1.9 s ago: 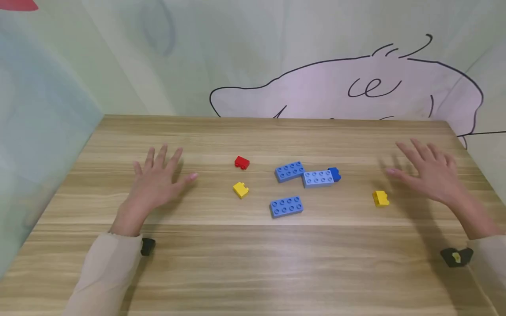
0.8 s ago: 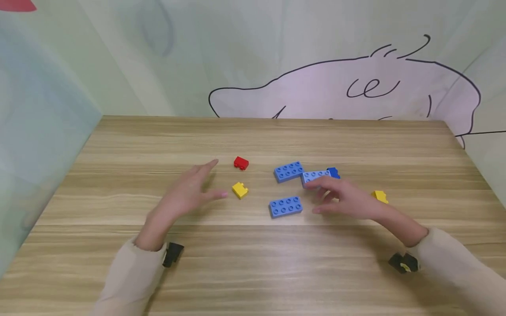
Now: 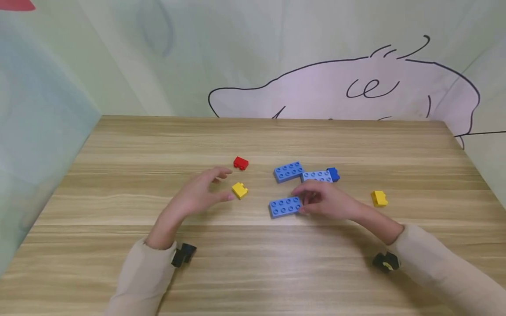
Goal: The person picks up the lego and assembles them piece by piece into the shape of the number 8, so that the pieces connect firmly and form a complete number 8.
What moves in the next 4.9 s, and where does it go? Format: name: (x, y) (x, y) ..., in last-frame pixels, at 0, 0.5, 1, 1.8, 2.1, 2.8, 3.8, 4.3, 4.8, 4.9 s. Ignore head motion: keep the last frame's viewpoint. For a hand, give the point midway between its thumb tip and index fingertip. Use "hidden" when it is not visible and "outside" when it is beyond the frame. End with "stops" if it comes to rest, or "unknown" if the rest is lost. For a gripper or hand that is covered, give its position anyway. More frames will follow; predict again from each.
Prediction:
small yellow brick: (240, 190) (240, 190) (240, 189) (241, 188) (240, 189) (240, 188) (258, 186) (273, 200) stops
left hand: (224, 182) (232, 183) (234, 185) (235, 188) (235, 188) (234, 184) (249, 186) (263, 200) stops

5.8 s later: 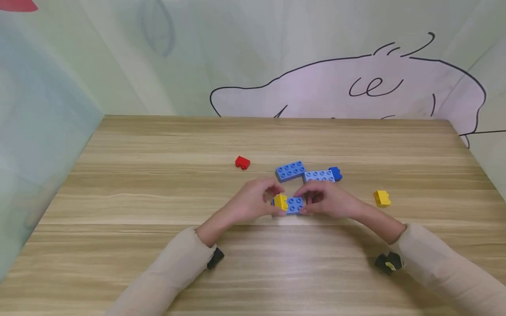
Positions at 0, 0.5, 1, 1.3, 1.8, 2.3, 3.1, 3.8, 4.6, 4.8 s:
right hand: (288, 203) (287, 203) (287, 204) (287, 204) (287, 204) (287, 204) (297, 197) (355, 186) (369, 197) (369, 197)

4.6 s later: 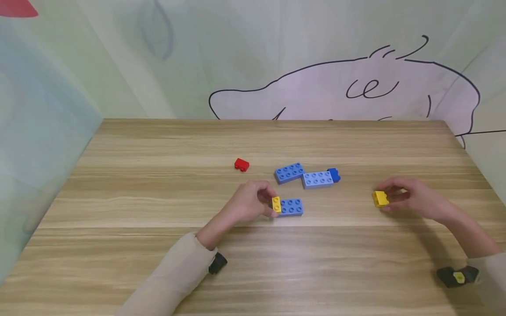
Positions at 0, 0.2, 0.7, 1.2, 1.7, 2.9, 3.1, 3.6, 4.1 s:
small yellow brick: (380, 198) (380, 197) (365, 196) (325, 200) (306, 202) (301, 201) stops
right hand: (367, 198) (367, 198) (353, 196) (314, 202) (294, 202) (287, 205) stops

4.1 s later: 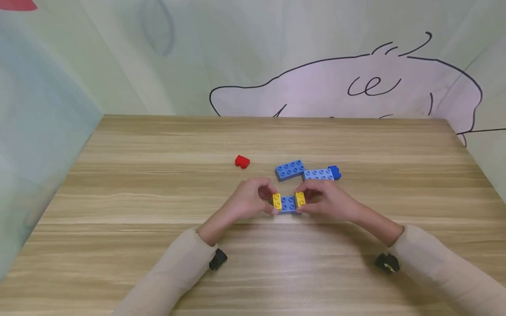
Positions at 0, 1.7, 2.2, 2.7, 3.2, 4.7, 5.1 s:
light blue eight-stud brick: (318, 175) (318, 175) (318, 176) (318, 179) (307, 184) (290, 196) (290, 196)
right hand: (286, 203) (318, 175) (315, 175) (315, 178) (305, 184) (288, 197) (288, 197)

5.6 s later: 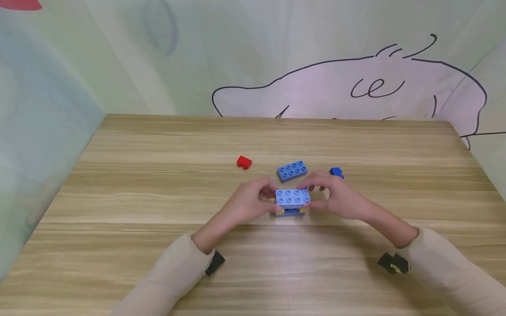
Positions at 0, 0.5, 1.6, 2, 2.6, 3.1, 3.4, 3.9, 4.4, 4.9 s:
right hand: (290, 197) (291, 198) (292, 199) (292, 200) (292, 200) (293, 201) (292, 200) (304, 186) (328, 169) (327, 173)

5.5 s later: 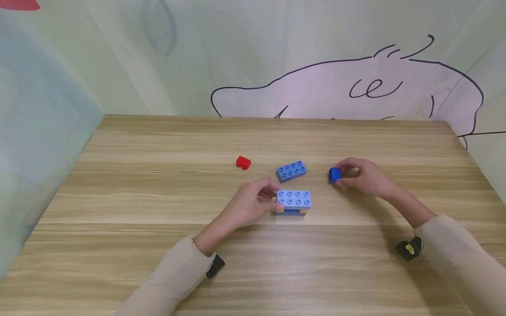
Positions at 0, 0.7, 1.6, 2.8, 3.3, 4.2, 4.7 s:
small dark blue brick: (335, 175) (315, 192) (309, 196) stops
small red brick: (244, 162) (244, 162) (244, 162) (244, 162) (244, 162) (247, 168) (251, 173)
right hand: (325, 176) (304, 193) (297, 197) stops

